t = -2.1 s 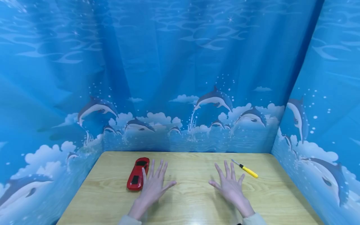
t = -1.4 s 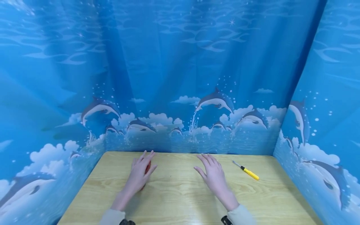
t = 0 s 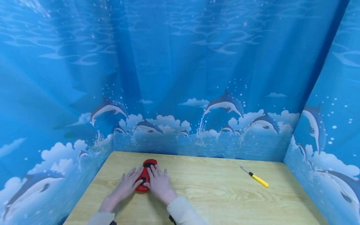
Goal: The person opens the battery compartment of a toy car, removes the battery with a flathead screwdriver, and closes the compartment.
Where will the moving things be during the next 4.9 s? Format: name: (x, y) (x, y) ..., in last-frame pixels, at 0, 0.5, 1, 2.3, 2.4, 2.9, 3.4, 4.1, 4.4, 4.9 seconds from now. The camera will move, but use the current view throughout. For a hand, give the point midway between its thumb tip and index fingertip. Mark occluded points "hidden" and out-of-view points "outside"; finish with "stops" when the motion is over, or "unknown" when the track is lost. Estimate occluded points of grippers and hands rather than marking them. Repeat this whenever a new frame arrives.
red toy car: (146, 176) (147, 176) (154, 177) (167, 179) (168, 179) (171, 180) (176, 181) (182, 183) (185, 183) (191, 184)
left hand: (142, 174) (143, 175) (150, 176) (163, 179) (164, 179) unknown
right hand: (145, 176) (147, 177) (155, 178) (168, 181) (168, 181) (172, 182) (177, 183) unknown

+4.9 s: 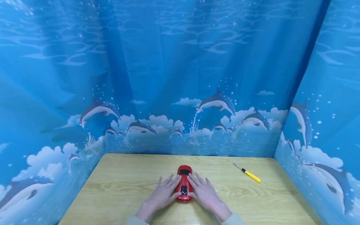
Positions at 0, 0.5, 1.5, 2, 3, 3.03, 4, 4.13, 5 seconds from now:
red toy car: (184, 183) (190, 184) (196, 188) (196, 188) (196, 187) (196, 187) (195, 185) (195, 185) (196, 189)
left hand: (181, 185) (187, 187) (194, 191) unknown
right hand: (187, 186) (193, 187) (199, 191) (200, 191) (192, 195) (191, 195) (198, 195) (201, 194) (205, 193)

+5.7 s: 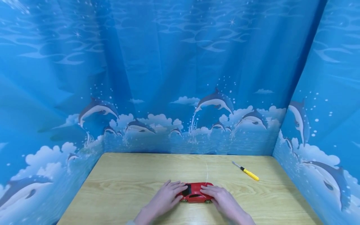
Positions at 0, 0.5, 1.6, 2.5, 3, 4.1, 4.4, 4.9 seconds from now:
red toy car: (196, 193) (196, 194) (195, 194) (195, 177) (194, 170) (195, 187) (195, 189) (196, 191)
black battery cover: hidden hidden hidden hidden (195, 171) (195, 185) (195, 188) (196, 190)
left hand: (185, 193) (186, 196) (184, 195) (181, 175) (179, 165) (177, 184) (178, 187) (178, 188)
right hand: (205, 195) (206, 197) (207, 195) (210, 180) (212, 164) (210, 179) (210, 183) (211, 186)

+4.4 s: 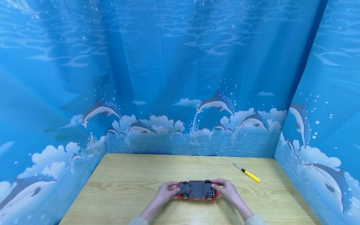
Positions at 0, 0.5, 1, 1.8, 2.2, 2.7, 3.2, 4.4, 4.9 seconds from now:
left hand: (179, 187) (179, 188) (179, 184) (187, 197) stops
right hand: (211, 185) (212, 187) (211, 187) (211, 185) (208, 180) (197, 173) (188, 176) (185, 184) (185, 184)

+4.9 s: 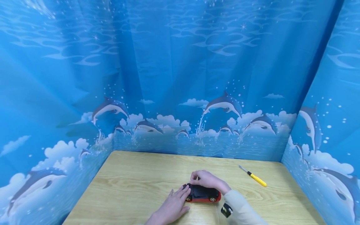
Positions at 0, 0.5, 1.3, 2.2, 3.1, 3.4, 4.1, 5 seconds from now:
black battery cover: (200, 191) (201, 190) (207, 174) (233, 185) (238, 200) stops
right hand: (190, 184) (193, 181) (207, 167) (235, 179) (240, 193) (240, 194) (231, 181) (210, 185)

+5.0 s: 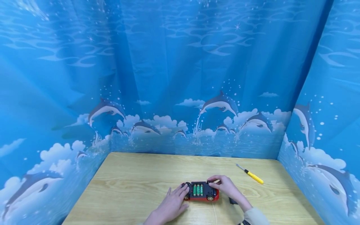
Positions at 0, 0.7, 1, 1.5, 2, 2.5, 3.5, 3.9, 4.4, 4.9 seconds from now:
yellow-handled screwdriver: (250, 174) (250, 174) (250, 174) (250, 174) (250, 174) (250, 174) (250, 174) (249, 173) (246, 173) (237, 169)
left hand: (189, 198) (192, 190) (192, 189) (192, 189) (195, 194) stops
right hand: (208, 183) (207, 193) (207, 196) (204, 194) (203, 193) (211, 184) (246, 165) (247, 172) (243, 172) (234, 167)

